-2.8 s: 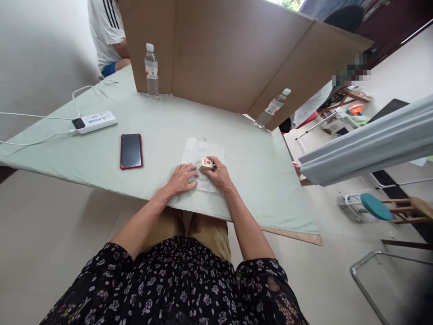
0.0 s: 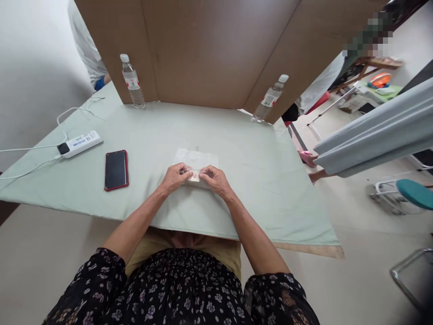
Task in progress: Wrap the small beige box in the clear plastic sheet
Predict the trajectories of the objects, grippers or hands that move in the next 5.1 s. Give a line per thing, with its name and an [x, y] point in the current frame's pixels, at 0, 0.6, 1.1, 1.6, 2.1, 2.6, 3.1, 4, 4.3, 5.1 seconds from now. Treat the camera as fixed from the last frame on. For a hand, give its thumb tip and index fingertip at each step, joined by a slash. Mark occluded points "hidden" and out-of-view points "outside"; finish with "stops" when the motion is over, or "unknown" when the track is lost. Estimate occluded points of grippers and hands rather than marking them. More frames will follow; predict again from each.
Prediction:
left hand: [191, 173]/[188, 174] [193, 174]/[188, 176] [178, 171]/[177, 170] [179, 174]/[172, 178] [181, 172]/[178, 171] [190, 177]/[193, 176] [193, 179]/[196, 175] [194, 179]/[194, 183] [194, 179]/[198, 166] [195, 181]/[198, 168]
right hand: [199, 174]/[200, 174] [203, 173]/[204, 172] [192, 182]/[190, 177] [190, 182]/[190, 178] [190, 181]/[190, 176] [198, 183]/[196, 178] [207, 178]/[219, 169] [199, 173]/[205, 159] [199, 178]/[196, 165] [202, 172]/[201, 156]

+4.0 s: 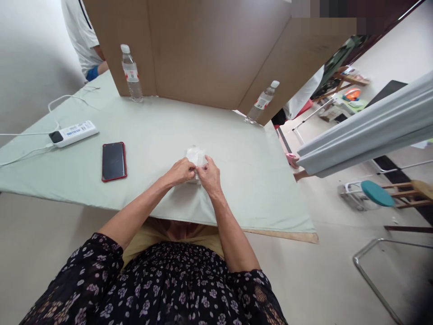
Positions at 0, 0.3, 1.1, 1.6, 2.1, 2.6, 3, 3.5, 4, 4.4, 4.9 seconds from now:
small beige box: [196, 171] [194, 170] [195, 171] [195, 173] [194, 176] [192, 176] [192, 172] [193, 173] [188, 176] stops
clear plastic sheet: [196, 163] [194, 164] [195, 165] [195, 166] [195, 172] [191, 177] [192, 171] [193, 173] stops
left hand: [192, 173]/[192, 177] [192, 173]/[196, 160] [193, 174]/[196, 163] [192, 174]/[196, 168] [192, 173]/[192, 166] [188, 175]/[192, 171] [188, 180]/[192, 165] [193, 179]/[195, 170] [188, 179]/[191, 169] stops
right hand: [197, 167]/[203, 154] [197, 172]/[194, 159] [200, 166]/[199, 151] [201, 159]/[204, 152] [195, 159]/[196, 161] [193, 184]/[190, 175] [195, 167]/[196, 171] [195, 175]/[193, 168] [192, 173]/[191, 172] [198, 162]/[197, 167] [199, 167]/[196, 167]

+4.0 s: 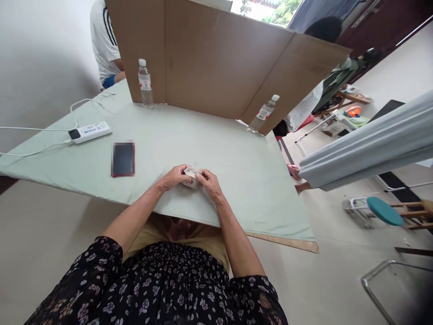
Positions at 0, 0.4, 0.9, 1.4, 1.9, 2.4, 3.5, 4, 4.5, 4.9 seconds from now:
left hand: [191, 180]/[195, 171] [191, 180]/[196, 169] [191, 182]/[196, 170] [194, 181]/[197, 171] [192, 182]/[195, 169] [191, 184]/[196, 169] [190, 170]/[189, 166] [190, 170]/[188, 162] [188, 169]/[189, 163] [187, 171]/[189, 168]
right hand: [195, 174]/[194, 173] [201, 165]/[200, 169] [202, 168]/[199, 169] [189, 176]/[190, 175] [193, 182]/[199, 167] [193, 165]/[194, 167] [192, 167]/[188, 169] [192, 166]/[189, 169] [190, 174]/[187, 169] [190, 174]/[189, 171]

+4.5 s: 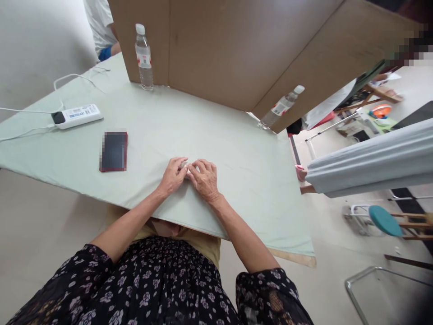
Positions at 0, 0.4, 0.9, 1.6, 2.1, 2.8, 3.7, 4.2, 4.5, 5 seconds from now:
left hand: [186, 167]/[188, 159] [185, 169]/[188, 165] [185, 167]/[189, 163] [186, 167]/[191, 164] [171, 172]/[175, 168] [183, 173]/[187, 168] [179, 175]/[183, 168] [186, 173]/[190, 167] [188, 172]/[190, 170] [189, 172]/[190, 171]
right hand: [188, 173]/[186, 167] [188, 172]/[188, 168] [187, 171]/[187, 168] [188, 171]/[187, 168] [208, 181]/[204, 179] [188, 174]/[186, 165] [200, 172]/[199, 166] [192, 156]/[191, 152] [195, 156]/[192, 153] [195, 163]/[191, 164]

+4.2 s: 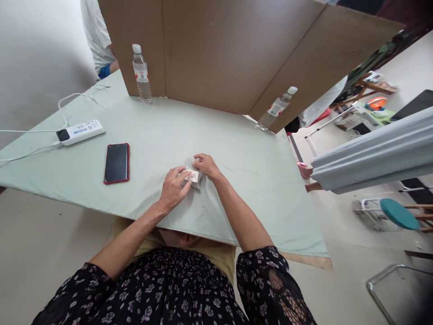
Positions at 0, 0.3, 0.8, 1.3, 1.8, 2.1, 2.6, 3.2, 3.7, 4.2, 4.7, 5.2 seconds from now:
right hand: [193, 163]/[192, 158] [196, 162]/[193, 160] [196, 170]/[193, 171] [197, 182]/[191, 175] [198, 179]/[194, 171] [196, 180]/[192, 174] [198, 180]/[192, 172] [197, 181]/[191, 173] [196, 180]/[193, 175] [204, 174]/[196, 170] [203, 181]/[194, 175] [204, 179]/[195, 174]

